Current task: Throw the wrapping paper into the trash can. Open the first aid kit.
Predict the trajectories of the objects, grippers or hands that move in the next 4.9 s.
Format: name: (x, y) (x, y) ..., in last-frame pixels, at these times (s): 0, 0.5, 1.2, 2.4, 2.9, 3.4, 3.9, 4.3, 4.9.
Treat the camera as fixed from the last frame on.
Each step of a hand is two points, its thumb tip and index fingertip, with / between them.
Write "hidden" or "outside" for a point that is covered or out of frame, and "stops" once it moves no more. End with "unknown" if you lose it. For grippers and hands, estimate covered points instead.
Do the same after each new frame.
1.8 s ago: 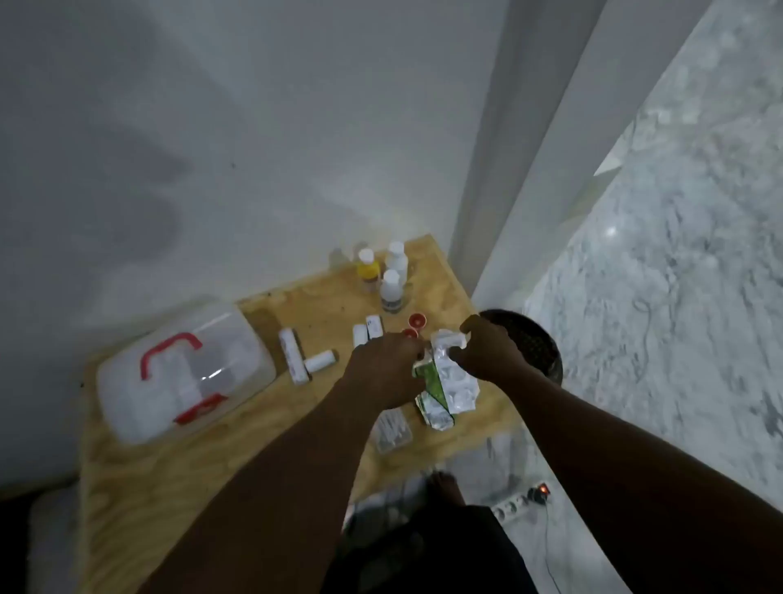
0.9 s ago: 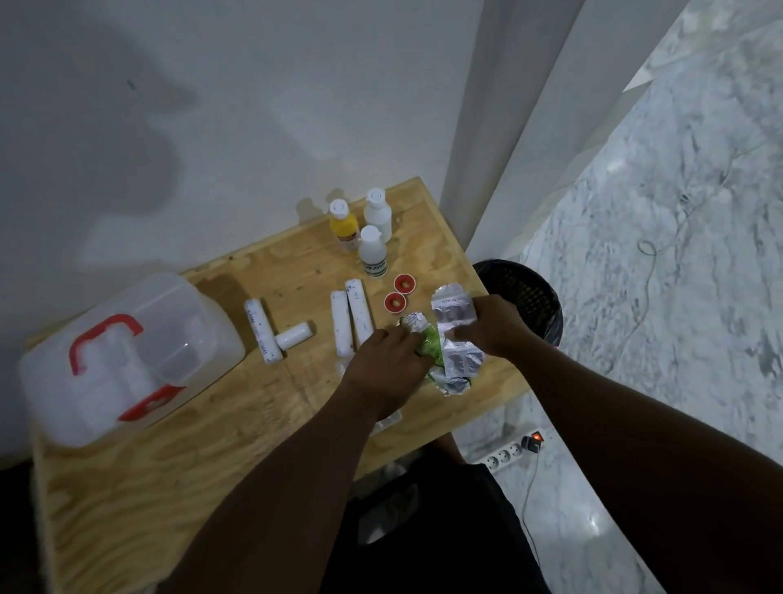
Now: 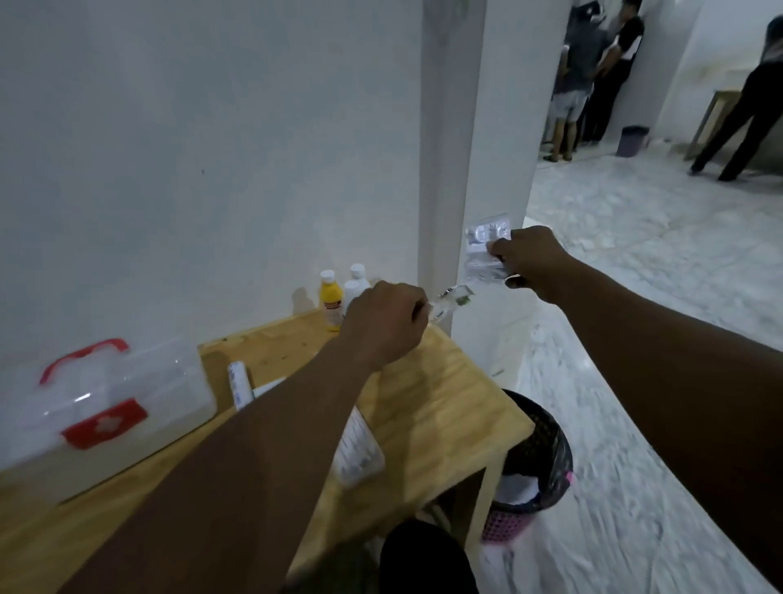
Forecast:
green and silver foil wrapper: (449, 301) (547, 323) (515, 395) (530, 477) hidden hidden hidden hidden hidden
silver foil wrapper: (487, 250) (634, 316) (550, 387) (557, 490) hidden hidden hidden hidden hidden
translucent first aid box with red handle: (98, 423) (98, 423) (98, 423) (98, 423) (98, 423) (98, 423) (107, 420) (112, 418) (120, 434)
left hand: (426, 303)/(422, 313) (518, 316)/(512, 329) (518, 386)/(512, 382) (512, 335)/(497, 331) (227, 345)/(219, 351) (33, 394)/(15, 388) (81, 442)/(21, 409) (92, 449)/(12, 401) outside
right hand: (491, 250)/(496, 256) (612, 292)/(607, 298) (559, 386)/(562, 395) (535, 324)/(529, 330) (282, 325)/(282, 331) (136, 350)/(179, 338) (133, 362)/(139, 397) (130, 362)/(148, 376) (108, 310)/(105, 277)

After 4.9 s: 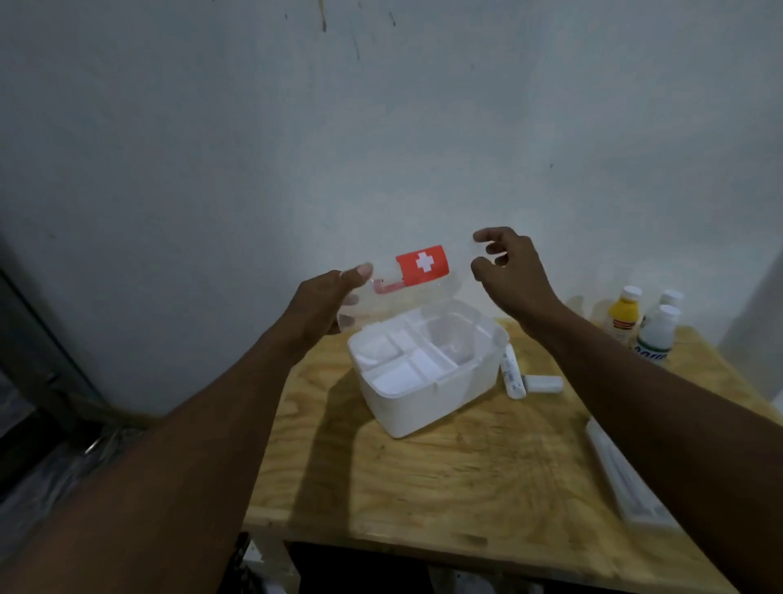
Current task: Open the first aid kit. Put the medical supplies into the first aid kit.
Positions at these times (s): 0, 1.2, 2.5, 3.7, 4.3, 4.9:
translucent first aid box with red handle: (427, 361) (437, 390) (432, 371) (433, 381) stops
left hand: (368, 264)/(366, 286) (356, 310)/(367, 344) (357, 357)/(355, 347) (362, 363)/(361, 369) (360, 362)/(362, 366) (356, 361)/(359, 365)
right hand: (475, 263)/(473, 238) (463, 315)/(472, 323) (624, 470)/(653, 441) (452, 385)/(468, 368) (462, 397)/(461, 385) (443, 389)/(441, 389)

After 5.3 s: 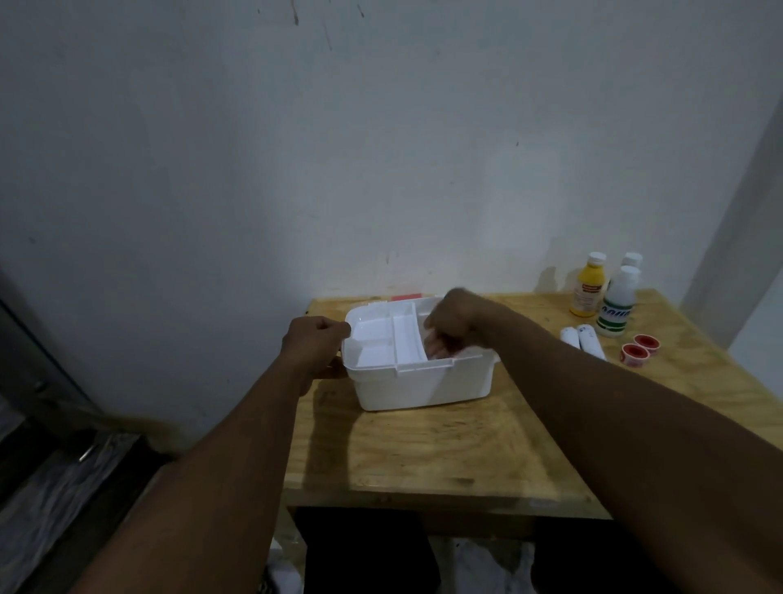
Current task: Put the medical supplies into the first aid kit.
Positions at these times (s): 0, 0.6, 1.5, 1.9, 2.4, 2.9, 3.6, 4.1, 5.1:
translucent first aid box with red handle: (418, 355) (423, 351) (424, 353) (425, 351) (424, 351) (423, 348) (431, 351) (445, 352) (470, 347)
short white bandage roll: hidden (516, 349) (376, 348) (376, 350) (398, 351) stops
long white bandage roll with printed wrap: (501, 353) (501, 353) (501, 353) (501, 353) (501, 353) (464, 340) (404, 321) (423, 325) (450, 331)
left hand: (346, 332)/(349, 337) (350, 325)/(354, 330) (350, 329)/(356, 337) (349, 327)/(358, 334) (343, 325)/(352, 328) (340, 323)/(348, 326) (353, 325)/(360, 330) (368, 329)/(374, 333) (641, 340)/(635, 329)
right hand: (431, 327)/(429, 338) (517, 347)/(520, 345) (374, 349)/(378, 336) (381, 346)/(371, 343) (478, 263)/(473, 262) (489, 346)/(502, 349) (407, 328)/(412, 314) (429, 338)/(443, 342) (680, 345)/(667, 329)

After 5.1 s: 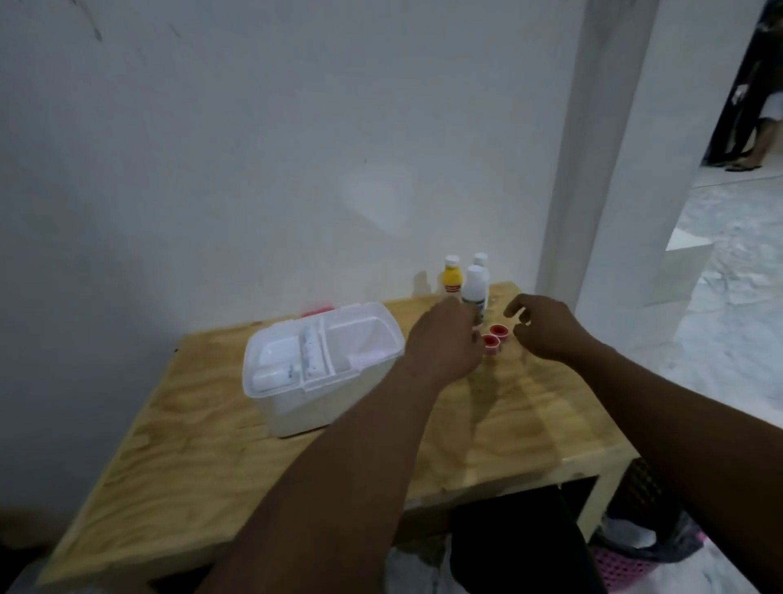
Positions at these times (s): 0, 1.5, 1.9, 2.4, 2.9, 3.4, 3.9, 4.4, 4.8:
red and white tape roll: (491, 344) (255, 309) (265, 345) (266, 349) (264, 351) (263, 352) (263, 352) (263, 352) hidden
red and white tape roll: (499, 333) (307, 300) (283, 343) (283, 349) stops
long white gauze roll: (431, 351) (431, 351) (431, 351) (431, 351) (431, 351) (431, 351) (437, 358) (428, 338) (372, 273)
long white gauze roll: (451, 345) (451, 345) (451, 345) (451, 345) (451, 345) (451, 345) (461, 339) (475, 327) (415, 256)
left hand: (478, 332)/(475, 322) (260, 308)/(251, 313) (261, 343)/(262, 340) (265, 347)/(266, 340) (333, 305)/(330, 304) (437, 327)/(432, 316) (445, 334)/(435, 320) (450, 315)/(439, 302) (367, 262)/(356, 244)
right hand: (517, 330)/(508, 317) (301, 303)/(310, 297) (285, 343)/(282, 340) (282, 345)/(280, 339) (377, 291)/(375, 287) (469, 321)/(472, 322) (462, 341)/(466, 335) (478, 326)/(482, 319) (414, 244)/(415, 226)

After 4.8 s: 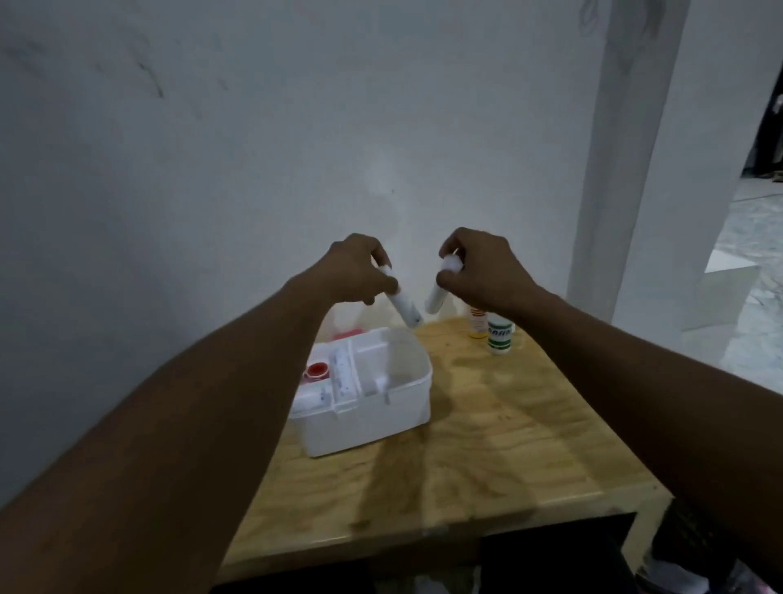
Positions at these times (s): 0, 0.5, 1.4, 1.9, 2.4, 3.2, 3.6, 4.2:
long white gauze roll: (401, 300) (366, 367) (372, 384) stops
long white gauze roll: (443, 284) (389, 364) (391, 376) stops
left hand: (397, 290)/(386, 273) (373, 377)/(364, 354) (372, 382)/(378, 373) (371, 382)/(376, 375) (367, 383)/(378, 374) (370, 377)/(371, 374) (373, 382)/(380, 369) (363, 363)/(372, 361)
right hand: (442, 273)/(443, 256) (389, 365)/(384, 347) (395, 372)/(389, 363) (386, 357)/(386, 362) (395, 371)/(386, 366) (389, 370)/(385, 359) (398, 373)/(386, 356) (390, 353)/(387, 348)

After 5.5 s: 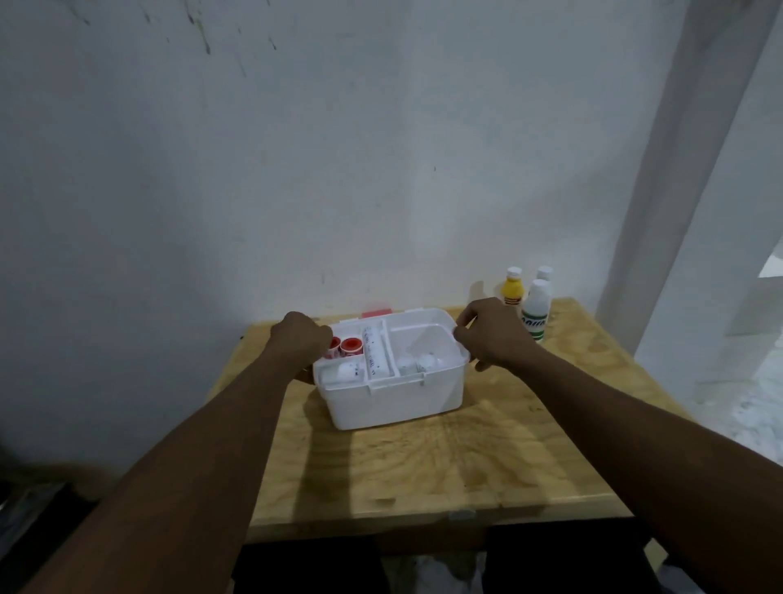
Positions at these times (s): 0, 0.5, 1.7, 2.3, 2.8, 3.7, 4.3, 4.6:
translucent first aid box with red handle: (393, 369) (429, 366) stops
white bottle with green label: (535, 311) (535, 311) (471, 337) (467, 359) (467, 359) (467, 359) (467, 359) hidden
left hand: (327, 335)/(322, 346) (351, 334)/(363, 338) (353, 333)/(361, 334) stops
right hand: (457, 330)/(460, 329) (524, 291)/(535, 272) (458, 317)/(459, 308) (442, 334)/(442, 343) (433, 348)/(429, 361) (444, 371)/(432, 374) (434, 340)/(434, 345) (437, 329)/(433, 327)

